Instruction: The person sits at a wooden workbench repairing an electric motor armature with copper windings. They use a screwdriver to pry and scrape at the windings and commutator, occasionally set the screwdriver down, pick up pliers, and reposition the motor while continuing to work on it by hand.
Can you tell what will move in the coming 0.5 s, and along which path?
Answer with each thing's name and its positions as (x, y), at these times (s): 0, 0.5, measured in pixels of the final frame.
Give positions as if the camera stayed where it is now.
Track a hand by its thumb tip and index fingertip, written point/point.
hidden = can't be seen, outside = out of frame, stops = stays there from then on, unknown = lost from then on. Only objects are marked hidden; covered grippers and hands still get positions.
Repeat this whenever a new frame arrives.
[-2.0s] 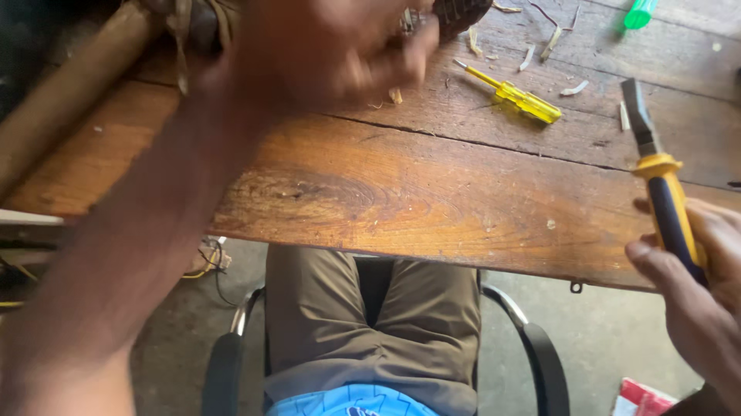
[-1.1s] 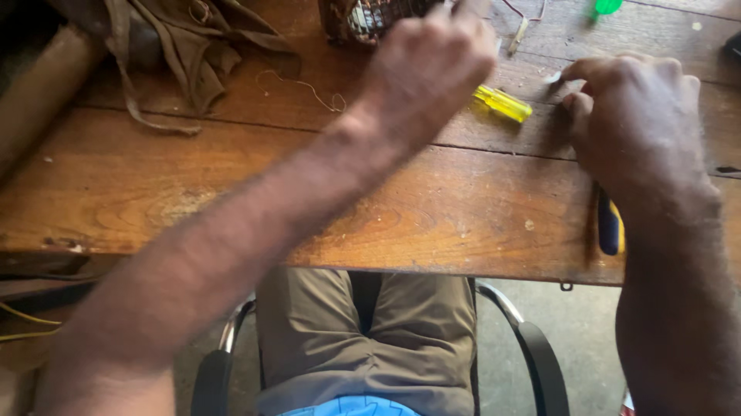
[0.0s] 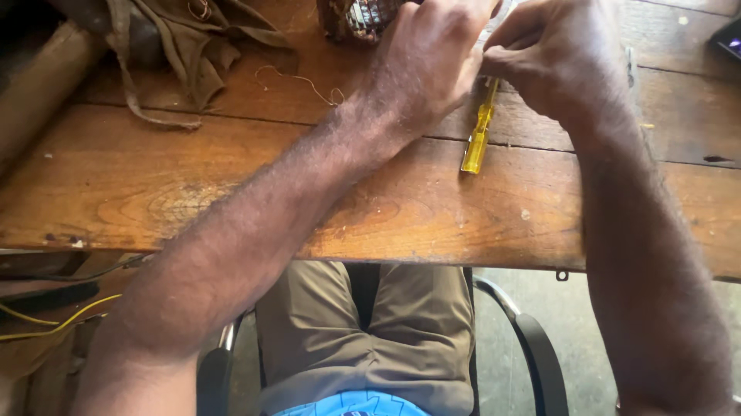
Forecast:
yellowish insulation scrap: (501, 33) (517, 47)
left hand: (478, 37)/(492, 4) (506, 49)/(529, 28)
right hand: (479, 55)/(486, 48) (584, 63)/(603, 32)

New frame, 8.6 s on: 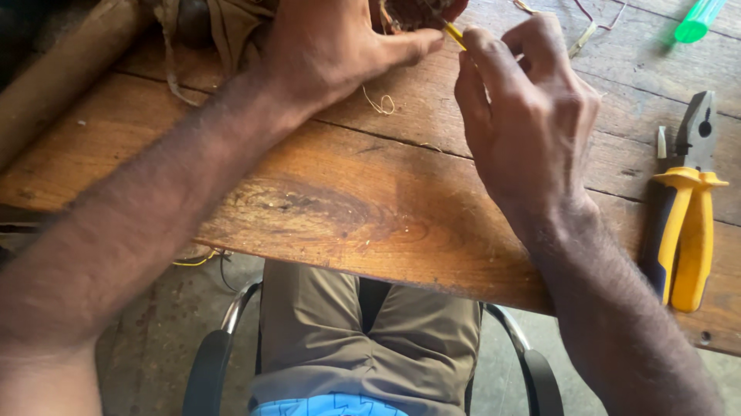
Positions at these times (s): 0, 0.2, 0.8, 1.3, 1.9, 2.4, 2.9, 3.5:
yellow tester screwdriver: (470, 49) (467, 46) (489, 56) (463, 32) (484, 63) (456, 39) stops
motor armature with copper windings: (411, 12) (412, 11) (409, 8) (394, 17) (391, 17) (395, 14) stops
left hand: (431, 44)/(412, 2) (428, 38)/(408, 10) (438, 32)/(422, 5) (419, 37)/(391, 22) (412, 43)/(389, 9) (415, 44)/(388, 1) stops
right hand: (466, 61)/(470, 42) (470, 61)/(473, 46) (467, 37)/(467, 25) (473, 27)/(460, 37) (467, 40)/(459, 43) (464, 40)/(455, 56) stops

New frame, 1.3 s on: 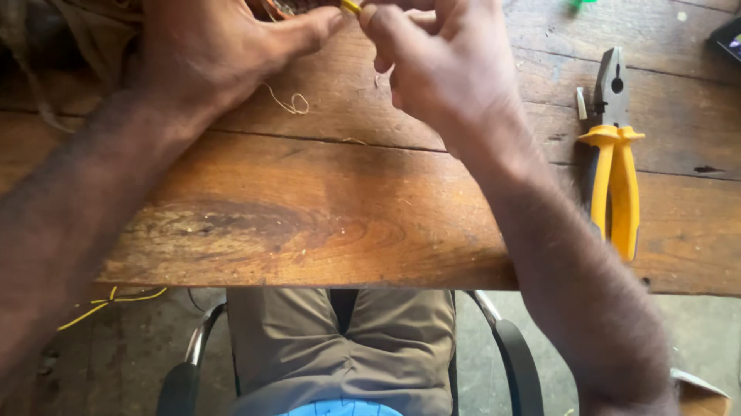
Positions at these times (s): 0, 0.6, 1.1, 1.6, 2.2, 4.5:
yellow tester screwdriver: (361, 14) (391, 45) (358, 22) (357, 22) (357, 21) (359, 16)
motor armature with copper windings: (292, 6) (288, 6) (292, 3) (295, 4) (294, 3) (312, 4)
left hand: (323, 24)/(290, 11) (316, 32)/outside (321, 32)/outside (318, 34)/outside (318, 32)/outside (334, 31)/(310, 3)
right hand: (370, 8)/(360, 20) (367, 23)/(361, 27) (365, 22)/(362, 41) (367, 21)/(363, 35) (364, 23)/(363, 37) (368, 17)/(367, 30)

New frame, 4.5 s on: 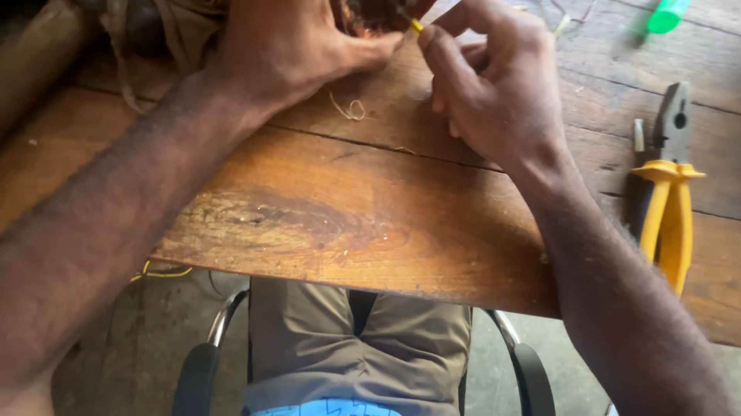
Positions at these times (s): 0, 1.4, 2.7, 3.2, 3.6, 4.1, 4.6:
yellow tester screwdriver: (421, 29) (425, 22) hidden hidden (504, 46) (484, 24) (515, 76)
motor armature with copper windings: (376, 14) hidden hidden (352, 31) (370, 17) outside outside

